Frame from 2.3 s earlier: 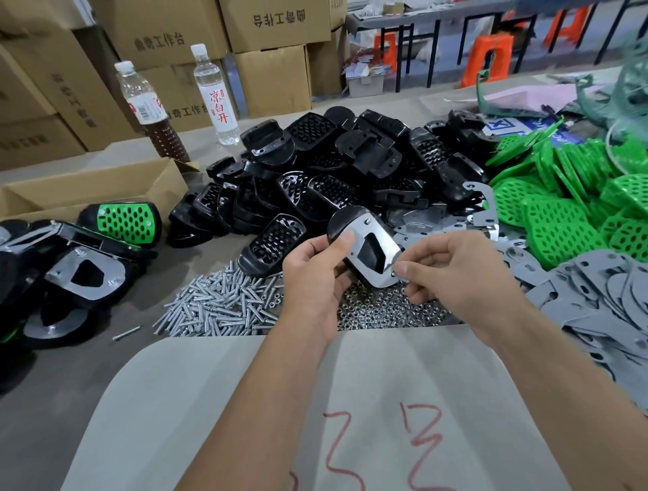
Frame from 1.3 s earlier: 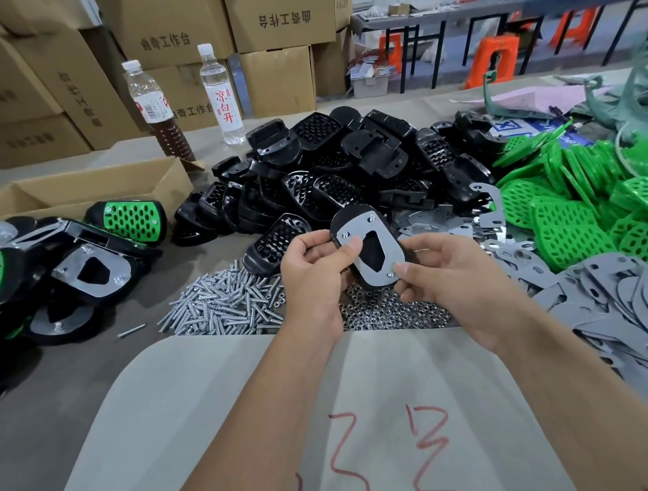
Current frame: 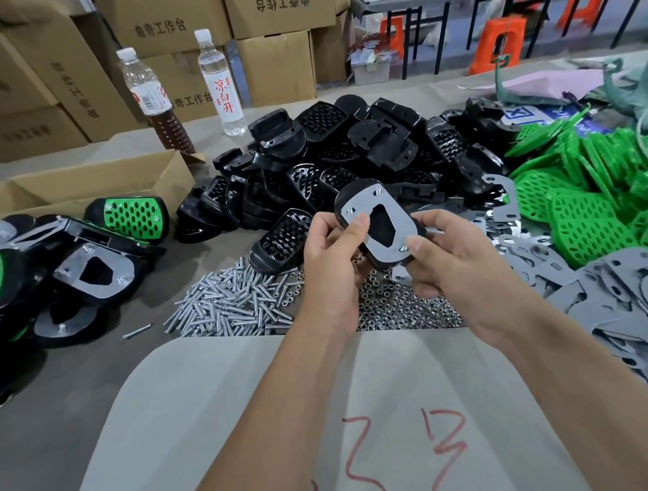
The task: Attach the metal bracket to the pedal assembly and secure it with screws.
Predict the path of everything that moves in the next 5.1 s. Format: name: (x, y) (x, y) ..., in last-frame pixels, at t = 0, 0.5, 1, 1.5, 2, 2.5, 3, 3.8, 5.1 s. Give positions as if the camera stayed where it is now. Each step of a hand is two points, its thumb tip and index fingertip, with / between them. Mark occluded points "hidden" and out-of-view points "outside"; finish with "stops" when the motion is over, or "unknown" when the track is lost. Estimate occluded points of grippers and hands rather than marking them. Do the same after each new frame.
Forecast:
black pedal assembly with metal bracket: (378, 224) (369, 228) (366, 231) (359, 234) (366, 237) (327, 232) (372, 254) (384, 264) (371, 252)
small steel nut: hidden hidden hidden hidden hidden hidden (417, 221) (398, 238) (385, 227)
left hand: (366, 221)/(357, 232) (361, 226)/(346, 236) (356, 226)/(337, 240) (353, 232)/(331, 244) (364, 232)/(335, 243) (329, 226)/(297, 245) (372, 241)/(342, 253) (389, 252)/(365, 252) (370, 243)/(350, 252)
right hand: (406, 239)/(399, 231) (397, 244)/(393, 235) (391, 246)/(386, 239) (386, 248)/(382, 242) (393, 254)/(377, 238) (378, 285)/(382, 295) (415, 233)/(417, 228) (402, 242)/(404, 240) (431, 213)/(438, 270)

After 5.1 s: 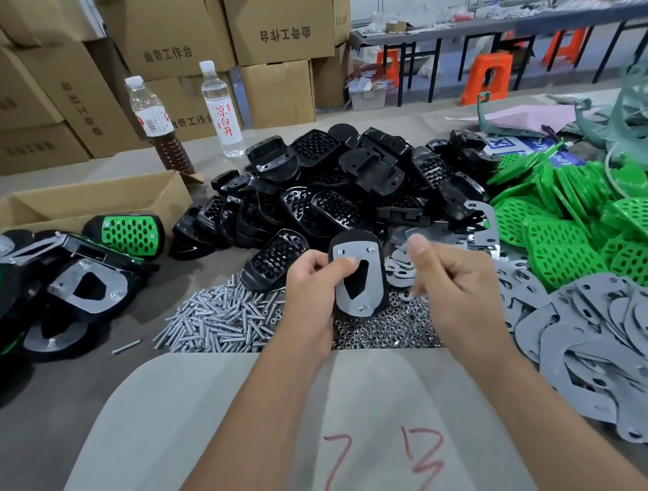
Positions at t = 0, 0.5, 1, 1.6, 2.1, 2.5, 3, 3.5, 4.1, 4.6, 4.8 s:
black pedal assembly with metal bracket: (357, 273) (368, 279) (370, 278) (371, 282) (368, 277) (363, 280) (367, 284) (364, 284) (325, 262) (327, 266) (333, 266)
small steel nut: (371, 249) (383, 256) (379, 255) (376, 260) (381, 259) hidden hidden hidden (334, 241) (333, 243) (340, 243)
left hand: (356, 265)/(336, 273) (372, 267)/(348, 271) (370, 266)/(347, 272) (376, 269)/(350, 276) (372, 264)/(350, 272) (368, 261)/(344, 272) (375, 269)/(345, 278) (370, 264)/(341, 276) (324, 248)/(303, 265) (320, 254)/(301, 269) (325, 259)/(309, 267)
right hand: (411, 238)/(419, 292) (385, 261)/(381, 250) (379, 257)/(378, 248) (381, 255)/(396, 265) (387, 256)/(394, 264) (385, 256)/(394, 273) (392, 253)/(411, 286) (390, 268)/(400, 282) (356, 313)/(373, 322) (360, 301)/(370, 308) (371, 283)/(370, 281)

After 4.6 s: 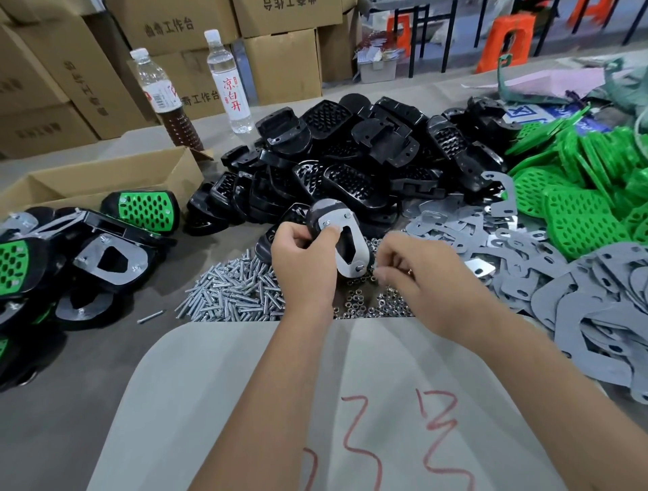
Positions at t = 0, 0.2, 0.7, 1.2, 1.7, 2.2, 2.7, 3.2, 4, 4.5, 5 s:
black pedal assembly with metal bracket: (341, 238) (347, 238) (395, 252) (405, 257) (406, 253) (402, 253) (395, 247) (394, 247) (388, 226) (392, 225) (382, 223)
small steel nut: (347, 215) (355, 215) hidden hidden hidden hidden (409, 222) (410, 223) hidden hidden hidden
small steel nut: hidden (385, 247) (391, 229) (393, 230) (396, 228) (390, 229) (382, 222) (383, 224) hidden hidden hidden
left hand: (334, 226)/(316, 241) (339, 231)/(323, 239) (395, 239)/(379, 242) (407, 265)/(385, 247) (405, 255)/(393, 237) (403, 255)/(388, 239) (390, 252)/(381, 240) (396, 247)/(381, 239) (396, 233)/(382, 224) (402, 235)/(389, 227) (387, 235)/(376, 220)
right hand: (375, 271)/(385, 278) (386, 254)/(385, 251) (394, 232)/(396, 223) (392, 241)/(395, 231) (395, 236)/(402, 231) (391, 240)/(393, 227) (399, 228)/(423, 243) (388, 237)/(408, 245) (403, 212)/(405, 224) (414, 209)/(412, 235) (403, 216)/(401, 228)

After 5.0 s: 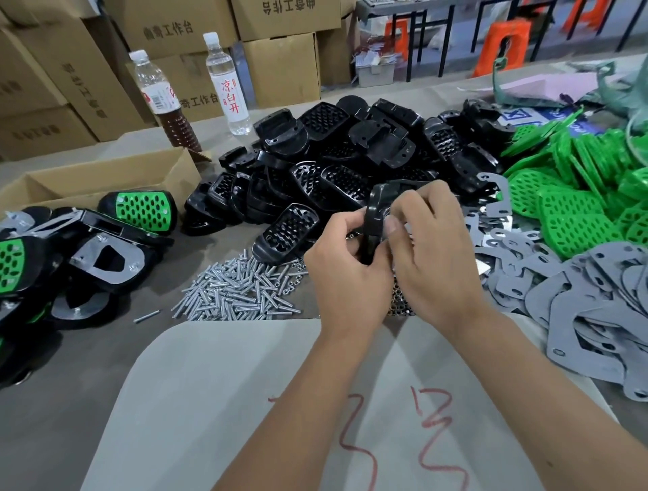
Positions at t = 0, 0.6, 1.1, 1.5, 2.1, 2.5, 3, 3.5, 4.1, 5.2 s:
black pedal assembly with metal bracket: (379, 223) (390, 223) (392, 223) (340, 207) (350, 219) (351, 223) (356, 226) (351, 226) (357, 227) (352, 224)
small steel nut: hidden hidden hidden (340, 182) (348, 193) (350, 195) (357, 197) (350, 199) (359, 199) (350, 197)
small steel nut: hidden hidden hidden (314, 199) (327, 210) (329, 213) (334, 216) (329, 217) (336, 215) (328, 216)
small steel nut: hidden hidden hidden hidden (392, 233) (378, 243) (371, 250) (372, 243) (377, 249) (376, 243)
left hand: (383, 234)/(372, 220) (396, 236)/(383, 220) (389, 235)/(381, 215) (337, 218)/(319, 214) (349, 222)/(333, 225) (348, 223)/(332, 228) (352, 225)/(337, 229) (347, 226)/(333, 231) (354, 226)/(339, 230) (346, 227)/(335, 233)
right hand: (399, 215)/(397, 227) (409, 206)/(413, 235) (408, 205)/(414, 243) (365, 303)/(379, 296) (389, 240)/(389, 232) (374, 247)/(378, 241) (369, 251)/(386, 253) (376, 247)/(370, 243) (383, 253)/(373, 251) (368, 252)/(395, 264)

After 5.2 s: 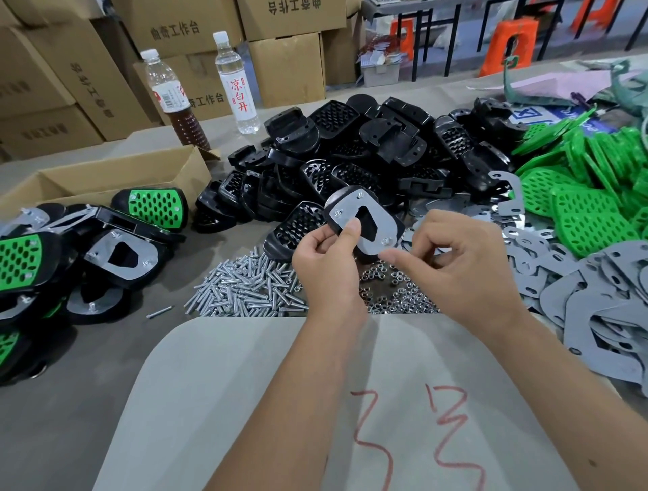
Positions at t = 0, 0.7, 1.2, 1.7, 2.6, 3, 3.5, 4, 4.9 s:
black pedal assembly with metal bracket: (363, 222) (361, 224) (361, 222) (365, 228) (367, 232) stops
left hand: (357, 224)/(346, 231) (355, 228)/(344, 231) (359, 218)/(338, 225) (368, 225)/(351, 225) (361, 225)/(355, 239) (366, 225)/(360, 235) stops
right hand: (381, 249)/(408, 261) (401, 233)/(429, 265) (387, 243)/(394, 251) (395, 235)/(410, 252) (395, 241)/(407, 253) (394, 244)/(408, 257) (395, 241)/(412, 259) (406, 241)/(415, 256) (392, 229)/(418, 243)

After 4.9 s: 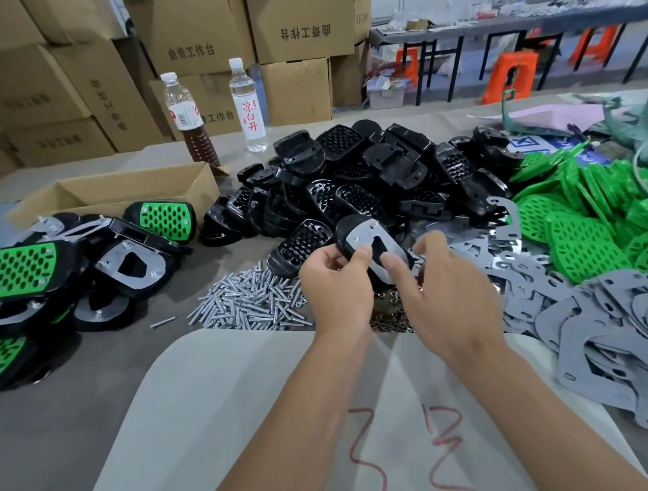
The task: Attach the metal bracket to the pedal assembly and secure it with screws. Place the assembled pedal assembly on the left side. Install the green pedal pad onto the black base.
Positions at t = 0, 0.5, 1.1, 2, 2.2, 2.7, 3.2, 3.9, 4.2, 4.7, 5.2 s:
black pedal assembly with metal bracket: (373, 250) (222, 240) (117, 213) stops
black perforated pedal base: (361, 201) (361, 201) (361, 201) (357, 206) (376, 194) (515, 240) (447, 244) (381, 262) (379, 264) (385, 269) (387, 275)
green perforated pedal pad: hidden hidden hidden hidden hidden (578, 235) (543, 214) (414, 254) (413, 255) (431, 253) (398, 271)
left hand: (364, 247)/(361, 253) (207, 241)/(210, 259) (238, 244)/(240, 235) (317, 226)/(323, 218) (389, 179)/(385, 216) (511, 252)/(516, 237) (422, 228)/(441, 225) (363, 236)/(381, 246) (363, 239)/(382, 244) (357, 247)/(375, 253) (365, 243)/(375, 256)
right hand: (392, 250)/(417, 264) (231, 268)/(240, 225) (280, 241)/(296, 225) (366, 215)/(373, 216) (389, 206)/(394, 227) (537, 255)/(617, 233) (557, 178)/(544, 191) (425, 235)/(433, 252) (426, 238)/(428, 248) (428, 231)/(421, 227) (385, 260)/(389, 245)

